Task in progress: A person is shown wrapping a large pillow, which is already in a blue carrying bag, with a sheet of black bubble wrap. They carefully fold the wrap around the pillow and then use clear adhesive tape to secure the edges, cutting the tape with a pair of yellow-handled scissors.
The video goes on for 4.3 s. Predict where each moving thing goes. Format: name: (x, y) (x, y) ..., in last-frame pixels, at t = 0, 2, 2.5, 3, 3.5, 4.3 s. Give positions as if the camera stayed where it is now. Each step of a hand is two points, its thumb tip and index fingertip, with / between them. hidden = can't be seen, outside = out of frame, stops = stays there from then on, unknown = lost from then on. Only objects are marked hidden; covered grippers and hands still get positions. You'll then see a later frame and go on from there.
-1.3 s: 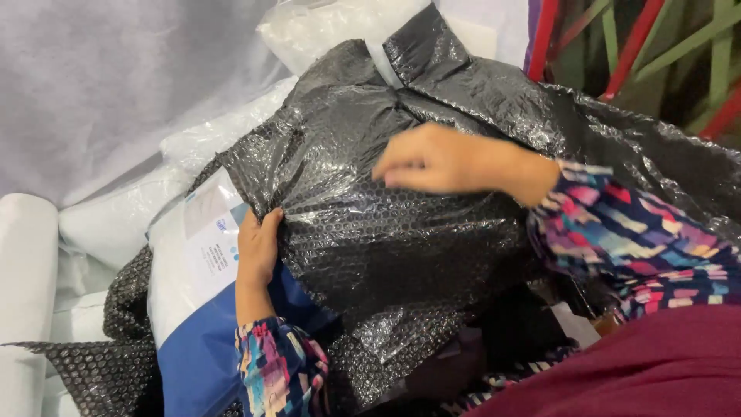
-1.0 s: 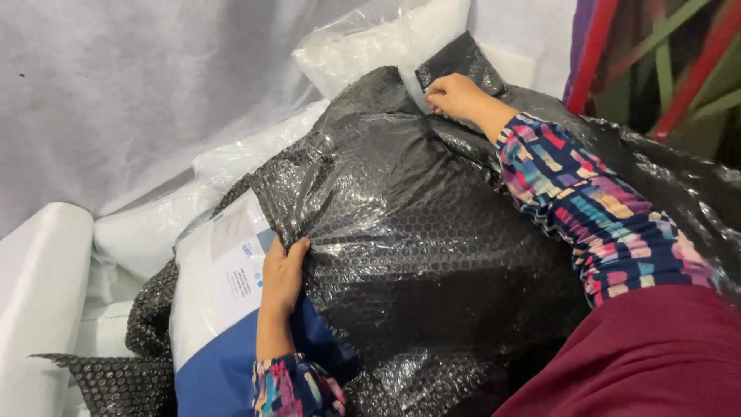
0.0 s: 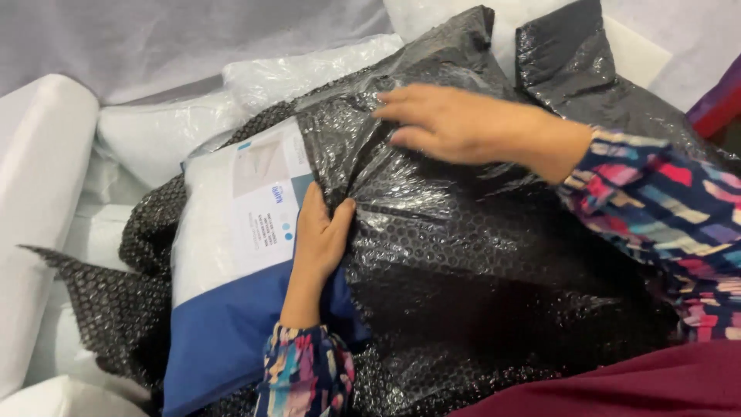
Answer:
black bubble wrap sheet: (440, 232) (344, 274) (361, 261) (360, 263) (363, 273) (362, 273)
pillow in blue carrying bag: (243, 261) (328, 289) stops
right hand: (395, 134)/(379, 113) (323, 181)/(306, 163) (346, 155)/(337, 142) (338, 156)/(347, 140) (349, 111)/(336, 120) (342, 125)/(343, 119)

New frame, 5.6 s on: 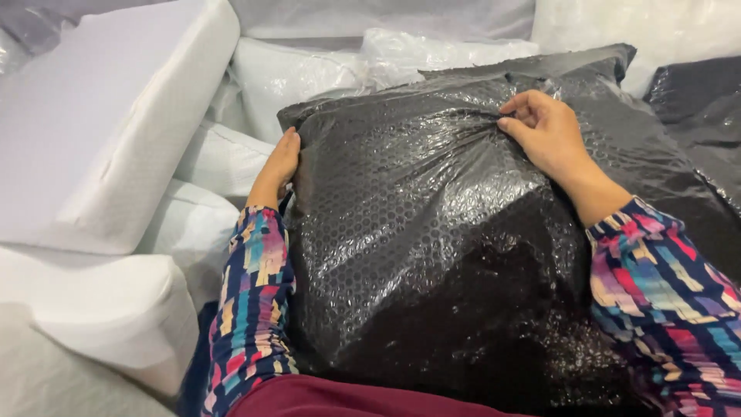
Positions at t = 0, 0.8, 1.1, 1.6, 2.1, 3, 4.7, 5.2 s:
black bubble wrap sheet: (475, 220) (498, 243) (500, 254) (569, 261) (604, 269) (516, 256) (481, 253) (495, 246)
left hand: (297, 136)/(294, 136) (583, 267)/(559, 215) (584, 254)/(558, 231) (510, 179)/(500, 172) (475, 132)/(484, 57) (536, 236)/(560, 192) outside/(463, 379) (286, 375)/(252, 355)
right hand: (505, 125)/(505, 111) (529, 89)/(533, 89) (551, 89)/(552, 84) (536, 199)/(535, 156) (490, 280)/(486, 204) (571, 135)/(569, 114) (529, 132)/(546, 132) (527, 132)/(547, 146)

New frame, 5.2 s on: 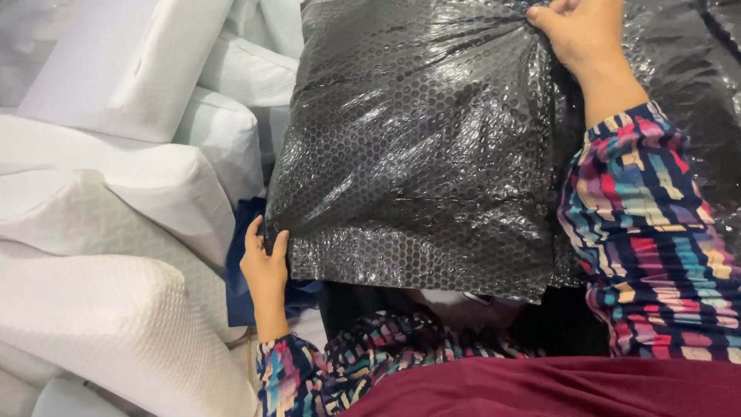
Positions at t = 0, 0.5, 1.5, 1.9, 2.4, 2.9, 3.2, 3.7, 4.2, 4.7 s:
black bubble wrap sheet: (475, 133) (479, 142) (482, 126) (456, 118) (452, 115) (474, 130) (475, 139) (490, 137) (492, 144) (505, 143)
left hand: (283, 233)/(259, 218) (514, 202)/(517, 146) (565, 101)/(531, 42) (532, 136)/(522, 67) (543, 120)/(519, 55) (499, 71)/(518, 42) (527, 77)/(533, 30) (527, 87)/(537, 43) (526, 87)/(534, 38) (532, 88)/(537, 40)
right hand: (532, 10)/(550, 24) (534, 8)/(552, 5) outside outside outside (525, 77)/(541, 24) (523, 83)/(526, 38) (548, 133)/(560, 100) (519, 254)/(507, 252) (536, 282)/(560, 281)

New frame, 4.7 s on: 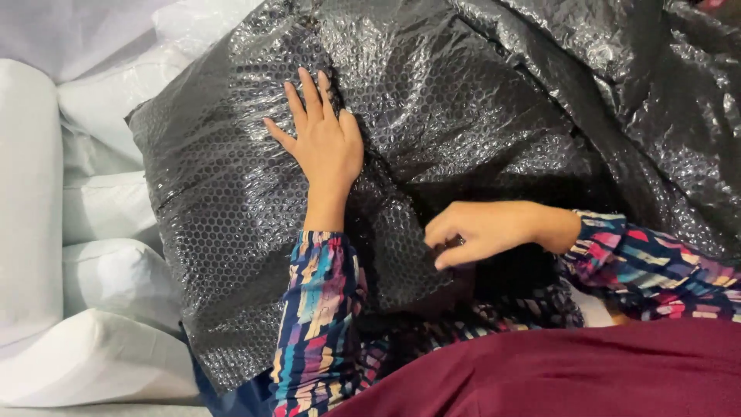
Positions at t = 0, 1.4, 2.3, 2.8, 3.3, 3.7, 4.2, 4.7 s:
black bubble wrap sheet: (342, 168) (322, 162) (315, 154) (314, 159) (313, 168) (321, 170) (333, 166) (338, 171)
left hand: (338, 110)/(319, 70) (351, 115)/(331, 75) (351, 116)/(329, 76) (352, 119)/(332, 75) (352, 117)/(333, 80) (383, 137)/(350, 98) (350, 137)/(340, 91) (375, 133)/(357, 95)
right hand: (434, 268)/(453, 255) (310, 17)/outside outside (279, 3)/outside (273, 40)/(266, 13) (279, 20)/outside (367, 129)/(350, 84) (384, 103)/(350, 79)

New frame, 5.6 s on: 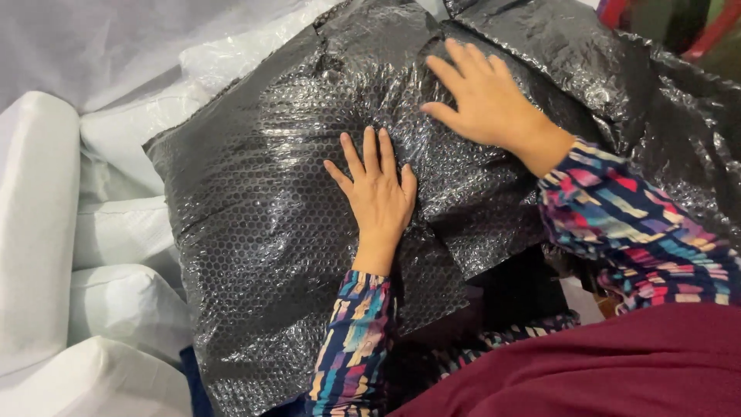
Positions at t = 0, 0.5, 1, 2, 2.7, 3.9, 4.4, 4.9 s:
black bubble wrap sheet: (347, 197) (348, 201) (341, 189) (318, 196) (331, 165) (349, 158) (331, 167) (314, 182)
roll of clear adhesive tape: hidden hidden (440, 62) (440, 62) (440, 62) (440, 62) (434, 56) (452, 2)
left hand: (404, 165)/(382, 129) (402, 165)/(381, 129) (378, 176)/(359, 138) (365, 186)/(348, 158) (384, 116)/(384, 91) (400, 124)/(382, 94) (395, 123)/(383, 98) (389, 125)/(377, 95)
right hand: (424, 104)/(430, 57) (442, 106)/(454, 69) (420, 124)/(433, 81) (348, 177)/(335, 138) (407, 166)/(408, 117) (463, 100)/(456, 92) (444, 83)/(436, 81) (490, 15)/(477, 4)

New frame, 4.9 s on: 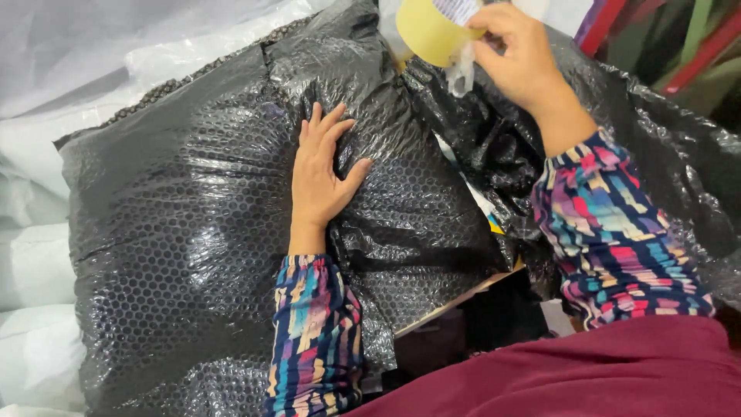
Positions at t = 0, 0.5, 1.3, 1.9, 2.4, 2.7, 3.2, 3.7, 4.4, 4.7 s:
black bubble wrap sheet: (284, 220) (276, 231) (271, 239) (273, 239) (284, 250) (292, 247) (289, 258) (281, 270) (271, 269) (271, 269)
roll of clear adhesive tape: (437, 27) (375, 112) (321, 144) (324, 179) (336, 183) (338, 182) (332, 221) (333, 231) (344, 246) (343, 245)
left hand: (369, 157)/(356, 123) (319, 160)/(318, 110) (263, 154)/(306, 132) (235, 143)/(264, 116) (339, 189)/(318, 153) (321, 230)/(285, 171) (336, 229)/(258, 179) (340, 242)/(308, 192) (363, 242)/(331, 195) (359, 236)/(331, 202)
right hand: (476, 43)/(462, 30) (411, 89)/(400, 92) (377, 135)/(348, 116) (363, 196)/(355, 192) (375, 193)/(365, 191) (376, 195)/(366, 193) (341, 185)/(329, 194) (315, 172)/(311, 177) (352, 207)/(347, 207) (353, 199)/(349, 203)

